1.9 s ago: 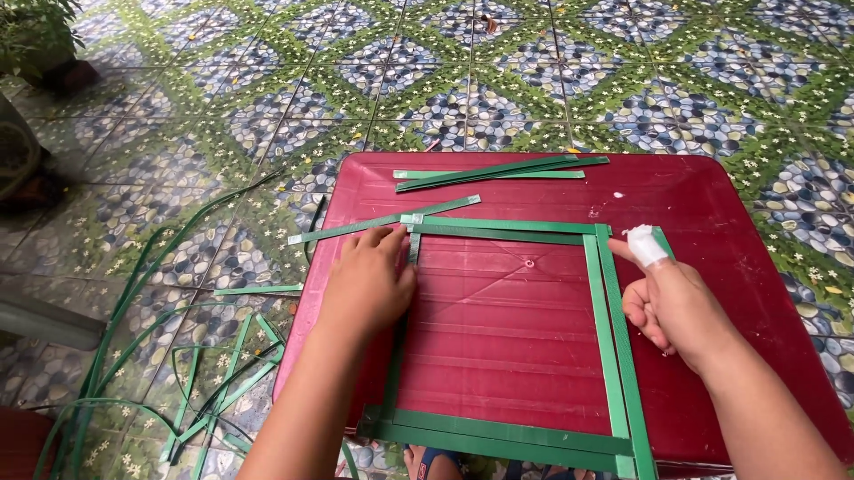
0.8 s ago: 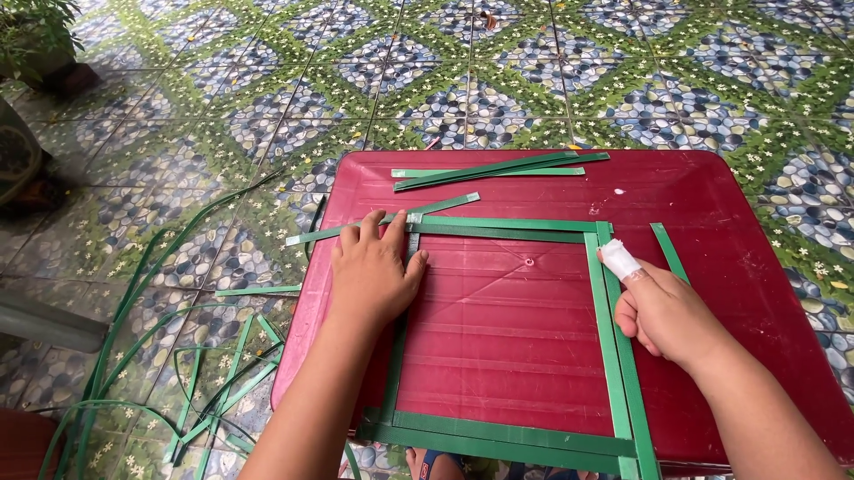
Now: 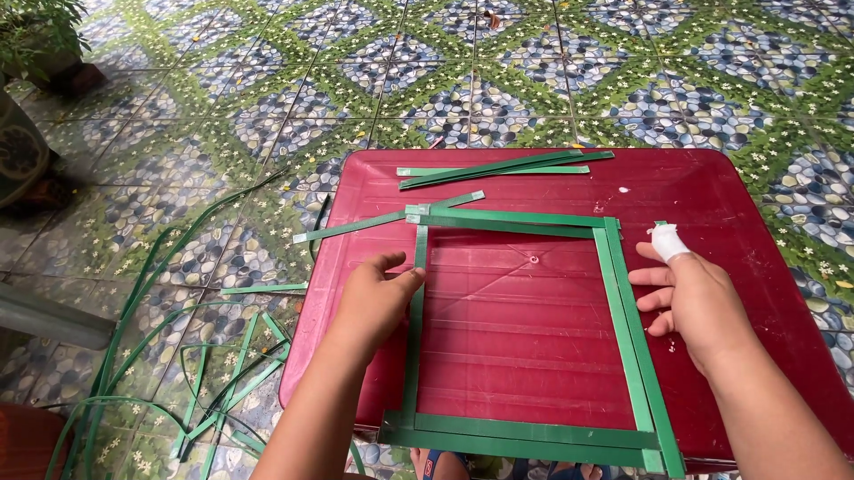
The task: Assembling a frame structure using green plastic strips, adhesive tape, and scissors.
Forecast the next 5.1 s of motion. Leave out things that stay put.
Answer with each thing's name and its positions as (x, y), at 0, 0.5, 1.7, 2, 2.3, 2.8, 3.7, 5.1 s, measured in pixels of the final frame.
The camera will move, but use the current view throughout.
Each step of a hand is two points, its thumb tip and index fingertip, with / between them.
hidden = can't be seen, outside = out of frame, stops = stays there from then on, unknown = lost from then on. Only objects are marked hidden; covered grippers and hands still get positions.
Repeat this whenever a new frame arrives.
square frame of green plastic strips: (520, 333) (515, 319) (560, 341) (543, 358) (491, 395) (438, 356) (473, 299) (473, 299)
left hand: (419, 270)/(405, 256) (409, 279)/(422, 263) (411, 450)/(484, 393) (437, 469)/(467, 446) (487, 469)/outside (576, 476)/(569, 426) outside (273, 465)/(269, 455)
right hand: (668, 232)/(636, 250) (745, 212)/(688, 223) (801, 221)/(737, 216) (801, 221)/(738, 217) (799, 215)/(733, 218) (776, 215)/(723, 220) (703, 286)/(697, 223) (389, 463)/(396, 452)

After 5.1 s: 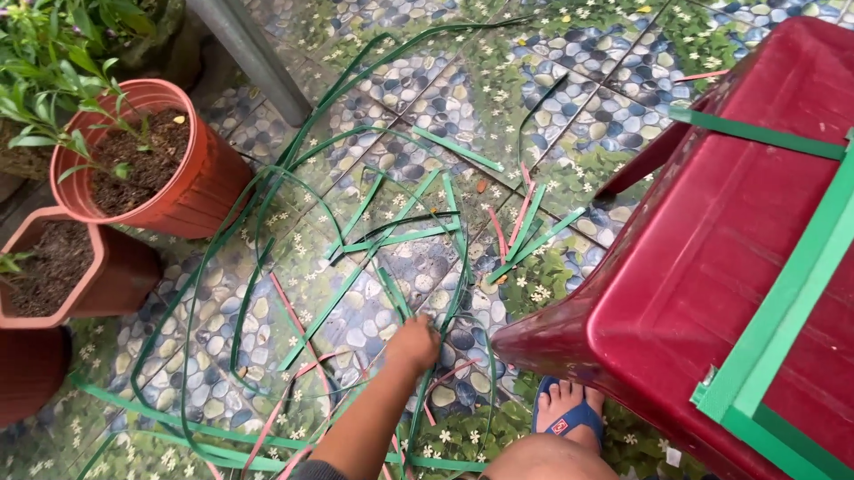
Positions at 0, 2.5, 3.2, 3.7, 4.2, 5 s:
long green plastic strip: (407, 317) outside outside outside hidden outside
left hand: (435, 333)/(428, 319) outside outside unknown
right hand: (548, 408)/(549, 397) outside/(661, 449) unknown

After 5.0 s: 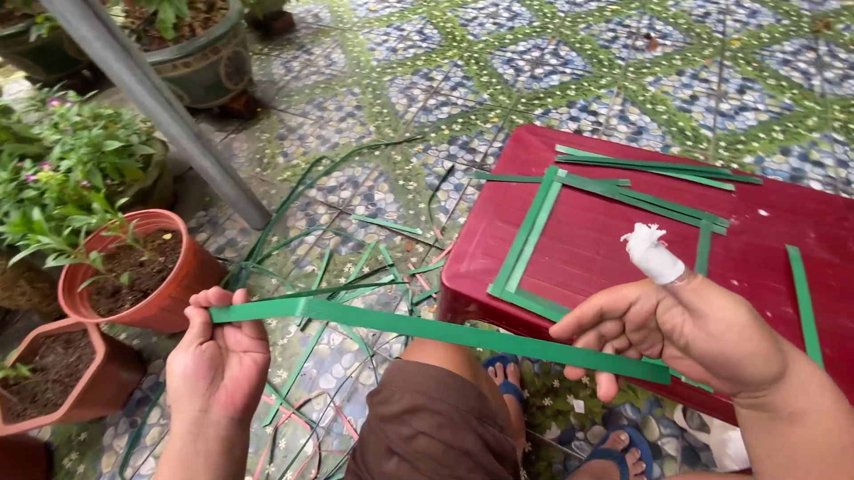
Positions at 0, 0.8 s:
long green plastic strip: (434, 331) (462, 338)
left hand: (190, 310)/(197, 299) (319, 316)/(365, 301)
right hand: (643, 240)/(553, 342) (662, 321)/(614, 382)

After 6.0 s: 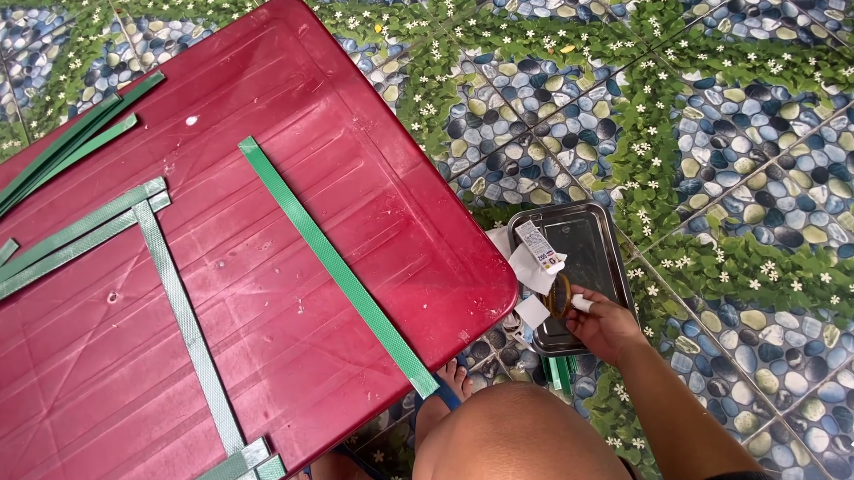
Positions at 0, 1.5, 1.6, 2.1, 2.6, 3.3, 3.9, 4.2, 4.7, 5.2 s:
clear plastic protractor: (560, 296) hidden (535, 157) outside outside outside (43, 472) outside outside outside

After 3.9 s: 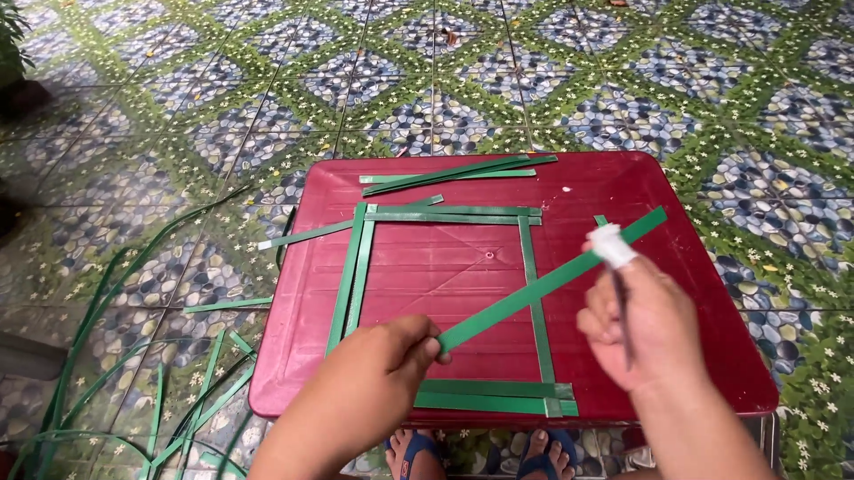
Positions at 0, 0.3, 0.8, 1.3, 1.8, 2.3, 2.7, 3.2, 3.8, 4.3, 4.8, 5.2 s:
long green plastic strip: (507, 307) (504, 289) (484, 342) (414, 297) (540, 355) (533, 338) (509, 328) (509, 326) (516, 331) (517, 330) (519, 339) (514, 355)
clear plastic protractor: (622, 309) (510, 403) (528, 392) (486, 428) (568, 327) (554, 304) (539, 291) (539, 287) (546, 294) stops
left hand: (437, 346)/(431, 368) (430, 374)/(461, 358) (438, 383)/(467, 370) (422, 290)/(450, 295) (550, 370)/(553, 337) (531, 356)/(530, 339) (505, 335)/(517, 325) (506, 337)/(514, 316) (514, 342)/(522, 314) (517, 343)/(524, 315) (518, 349)/(529, 333) (508, 359)/(527, 358)
right hand: (607, 259)/(581, 254) (476, 337)/(478, 339) (501, 328)/(497, 337) (457, 386)/(445, 372) (586, 257)/(592, 237) (580, 268)/(567, 243) (540, 283)/(528, 285) (543, 286)/(529, 272) (541, 286)/(526, 260) (540, 287)/(523, 265) (542, 287)/(532, 262) (539, 290)/(531, 262)

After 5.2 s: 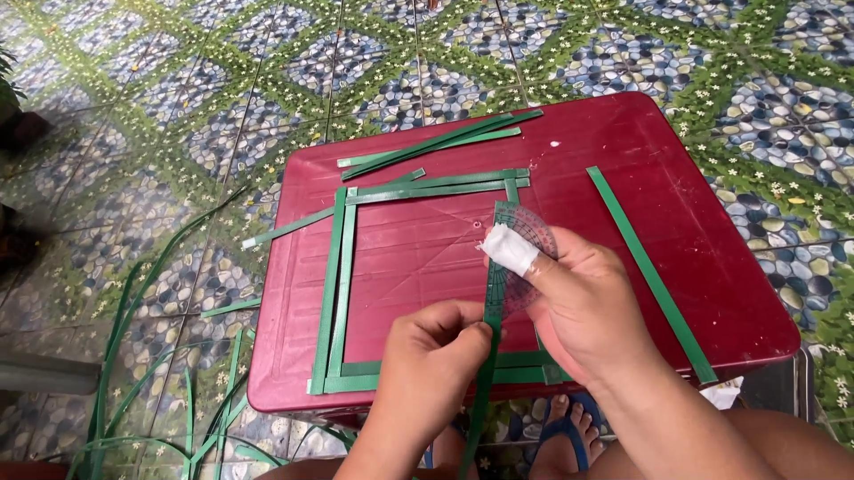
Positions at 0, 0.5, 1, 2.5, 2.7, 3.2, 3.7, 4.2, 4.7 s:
long green plastic strip: (491, 324) (489, 333) (489, 327) (462, 320) (435, 309) (425, 300) stops
clear plastic protractor: (519, 259) (514, 261) (515, 261) (518, 266) (478, 311) (457, 328) stops
left hand: (486, 328)/(507, 325) (484, 326)/(499, 339) (485, 326)/(490, 346) (454, 309)/(482, 305) (425, 298)/(442, 313) (412, 293)/(418, 317) (412, 296)/(439, 278) stops
right hand: (509, 253)/(501, 224) (501, 254)/(494, 231) (506, 256)/(496, 230) (506, 256)/(494, 224) (461, 299)/(450, 266) (442, 324)/(424, 297) (443, 328)/(425, 312) stops

